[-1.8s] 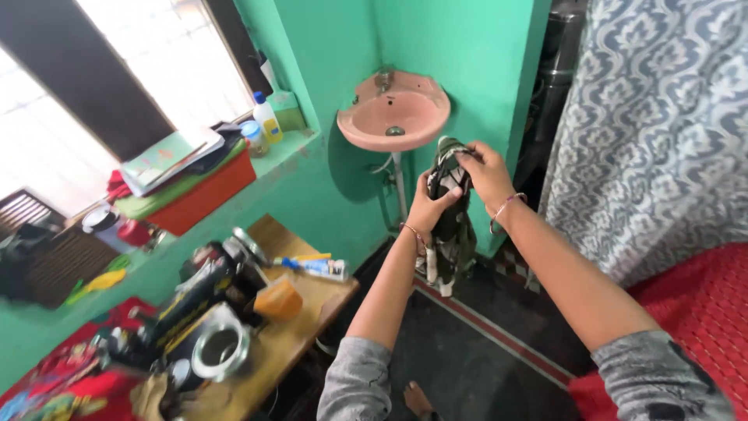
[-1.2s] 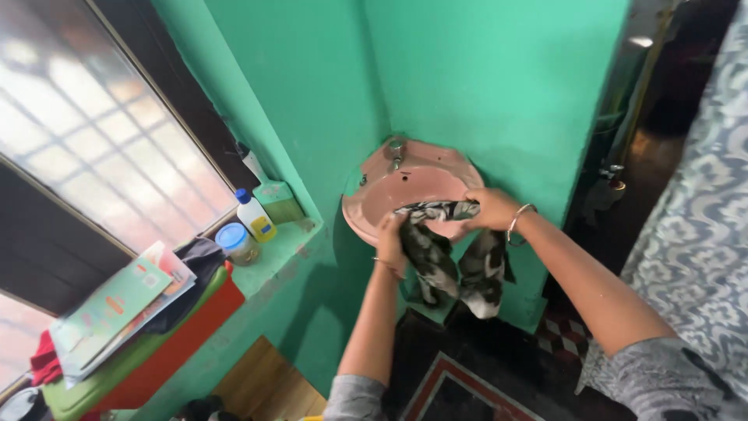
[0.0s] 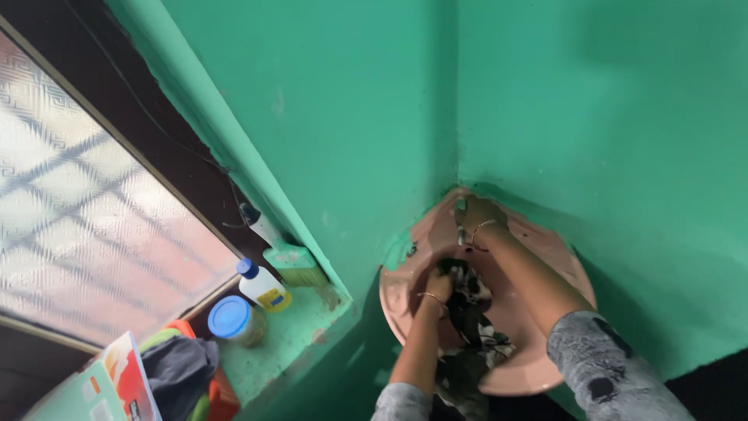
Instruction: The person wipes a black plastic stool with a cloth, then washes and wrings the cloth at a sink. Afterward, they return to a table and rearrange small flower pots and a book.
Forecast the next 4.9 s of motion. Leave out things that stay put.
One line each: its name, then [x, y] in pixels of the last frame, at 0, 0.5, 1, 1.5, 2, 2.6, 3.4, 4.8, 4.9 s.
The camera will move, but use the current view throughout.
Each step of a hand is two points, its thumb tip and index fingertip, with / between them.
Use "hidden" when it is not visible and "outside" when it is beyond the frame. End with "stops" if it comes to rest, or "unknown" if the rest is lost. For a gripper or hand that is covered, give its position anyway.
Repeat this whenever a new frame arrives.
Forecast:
round metal tap knob: [465, 206] [455, 201] [455, 201] [455, 201] [455, 201] [458, 193] [449, 188] [452, 174] [452, 174]
left hand: [453, 270]/[453, 264] [456, 274]/[453, 262] [456, 275]/[445, 262] [449, 267]/[443, 269] [446, 261]/[444, 255] [452, 203]/[453, 196] [444, 208]/[441, 190] [469, 293]/[457, 276] [460, 276]/[451, 266]
right hand: [456, 211]/[464, 205] [463, 222]/[462, 225] [461, 261]/[456, 257] [468, 259]/[467, 264] [453, 252]/[448, 256] [450, 255]/[446, 263] [434, 266]/[431, 266] [469, 249]/[466, 251] [462, 254]/[457, 253]

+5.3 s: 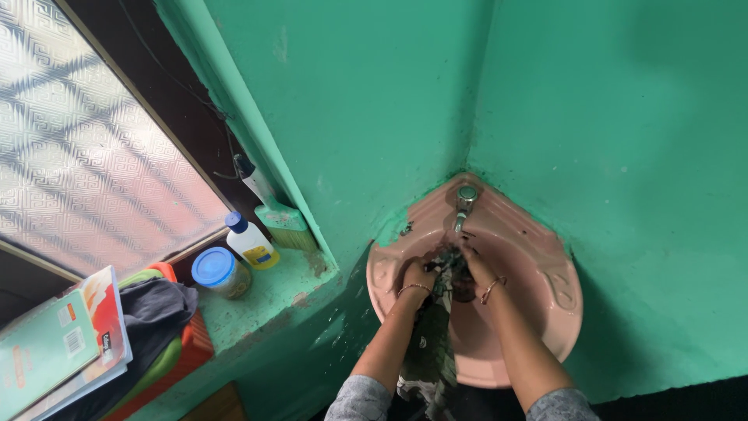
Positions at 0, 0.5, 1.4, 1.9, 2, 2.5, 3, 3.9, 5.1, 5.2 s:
camouflage-patterned cloth: [436, 322] [435, 325] [429, 322] [429, 315] [431, 304] [436, 294] [438, 277] [447, 278] [436, 276] [436, 273]
left hand: [438, 269]/[427, 259] [439, 260]/[429, 257] [437, 286]/[434, 271] [441, 293]/[431, 254] [434, 279]/[429, 268] [433, 256]/[415, 249] [416, 254]/[425, 256] [435, 250]/[442, 261] [431, 252]/[430, 258] [427, 257]/[424, 264]
right hand: [457, 247]/[452, 251] [447, 262]/[437, 256] [449, 254]/[445, 249] [446, 247]/[444, 247] [446, 251]/[441, 250] [441, 245]/[438, 244] [444, 256]/[434, 250] [448, 250]/[442, 253] [445, 259]/[441, 236] [444, 259]/[442, 239]

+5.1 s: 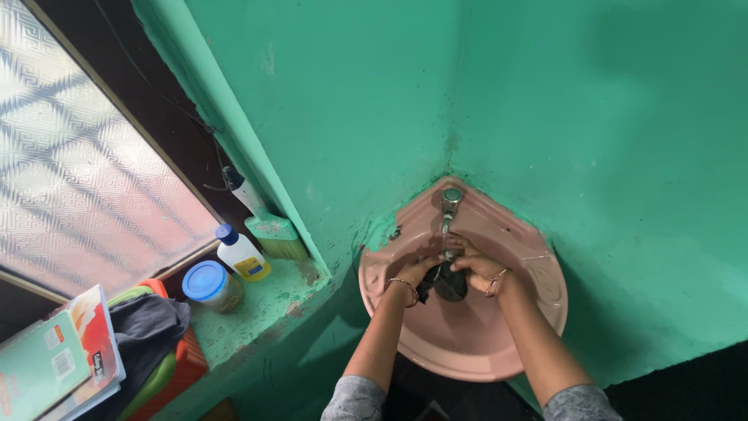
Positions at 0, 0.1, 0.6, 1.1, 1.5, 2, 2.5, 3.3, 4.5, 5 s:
camouflage-patterned cloth: [444, 278] [444, 276] [430, 276] [433, 267] [449, 274] [440, 277] [456, 278] [462, 227] [446, 224] [449, 237]
left hand: [438, 254]/[436, 261] [434, 259]/[431, 267] [431, 268]/[424, 261] [427, 270]/[420, 250] [440, 271]/[435, 247] [438, 264]/[435, 249] [441, 268]/[439, 258] [438, 247]/[425, 247] [451, 249]/[445, 239] [460, 273]/[455, 267]
right hand: [453, 261]/[448, 238] [451, 261]/[448, 242] [434, 261]/[430, 259] [443, 246]/[436, 252] [457, 250]/[449, 256] [437, 254]/[436, 258] [456, 256]/[447, 251] [472, 206]/[465, 197] [460, 215]/[456, 199] [468, 205]/[463, 190]

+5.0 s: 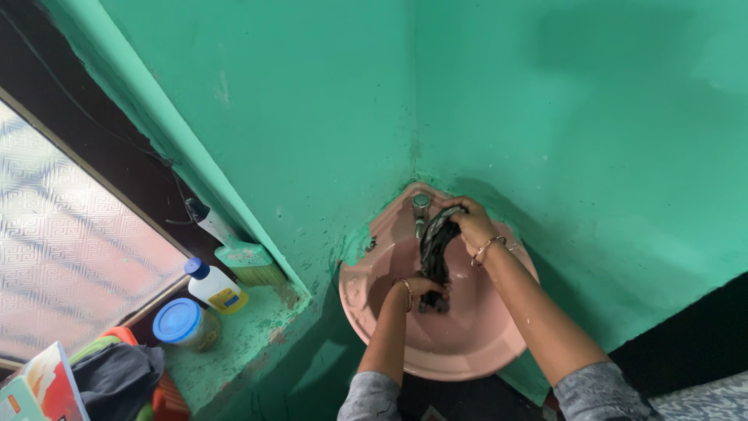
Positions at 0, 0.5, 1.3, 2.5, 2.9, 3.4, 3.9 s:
camouflage-patterned cloth: [435, 251] [423, 267] [444, 294] [439, 277] [449, 285] [457, 263] [450, 272]
left hand: [449, 286]/[444, 281] [416, 248]/[428, 251] [442, 283]/[447, 280] [455, 288]/[427, 272] [451, 282]/[456, 278] [478, 276]/[472, 280] [465, 280]/[440, 269]
right hand: [449, 219]/[443, 204] [437, 249]/[427, 248] [430, 269]/[430, 256] [429, 269]/[431, 261] [451, 253]/[440, 256] [444, 227]/[443, 232] [439, 242]/[439, 243]

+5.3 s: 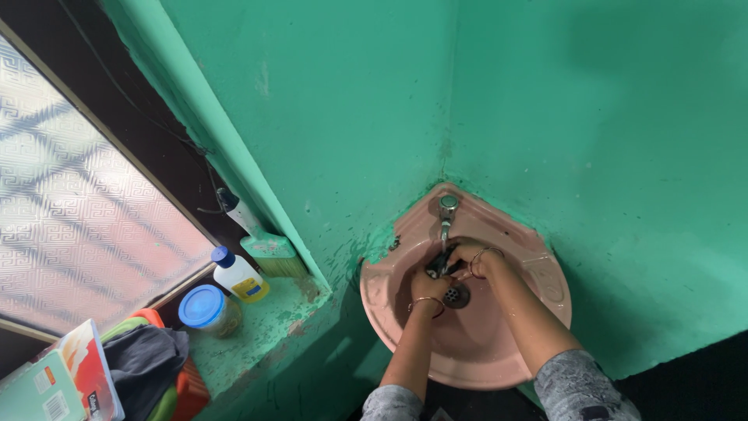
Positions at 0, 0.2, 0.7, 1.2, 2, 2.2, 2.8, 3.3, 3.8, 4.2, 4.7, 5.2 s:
camouflage-patterned cloth: [439, 265] [438, 261] [443, 265] [447, 263] [453, 258] [451, 255] [443, 265] [446, 269] [452, 272] [455, 270] [467, 257] [457, 241]
left hand: [451, 275]/[427, 258] [448, 276]/[429, 275] [445, 265]/[443, 260] [451, 273]/[425, 259] [428, 247]/[420, 250] [460, 263]/[441, 254] [456, 279]/[438, 266] [446, 260]/[449, 263] [457, 268]/[451, 261] [458, 269]/[455, 263] [463, 242]/[481, 245] [473, 258]/[463, 256]
right hand: [448, 262]/[442, 246] [446, 259]/[438, 245] [456, 249]/[440, 238] [455, 255]/[442, 241] [458, 253]/[450, 237] [451, 237]/[443, 226] [442, 254]/[432, 243] [453, 233]/[457, 234] [450, 202]/[447, 191] [457, 204]/[457, 193] [473, 223]/[464, 217] [450, 211]/[446, 219]

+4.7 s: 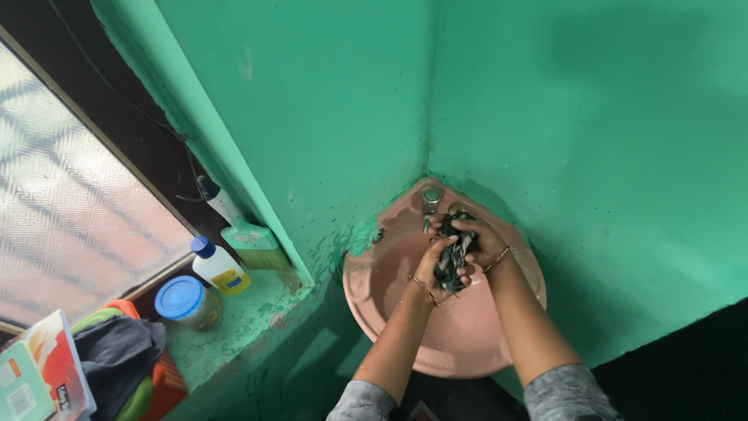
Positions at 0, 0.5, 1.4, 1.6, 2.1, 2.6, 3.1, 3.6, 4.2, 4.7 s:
camouflage-patterned cloth: [453, 251] [443, 240] [458, 253] [446, 249] [433, 258] [447, 255] [426, 234] [428, 246] [435, 224] [455, 257]
left hand: [450, 237]/[466, 241] [458, 256]/[449, 254] [460, 236]/[465, 248] [456, 254]/[450, 258] [442, 264]/[428, 264] [436, 238]/[452, 259] [435, 236]/[421, 228] [426, 248]/[419, 240] [418, 229]/[425, 220] [469, 283]/[443, 240]
right hand: [459, 219]/[451, 214] [437, 210]/[433, 219] [460, 184]/[447, 187] [432, 202]/[426, 211] [421, 222]/[424, 223] [486, 195]/[445, 169] [426, 190]/[418, 192] [433, 211]/[440, 212] [464, 190]/[462, 189] [470, 282]/[480, 276]

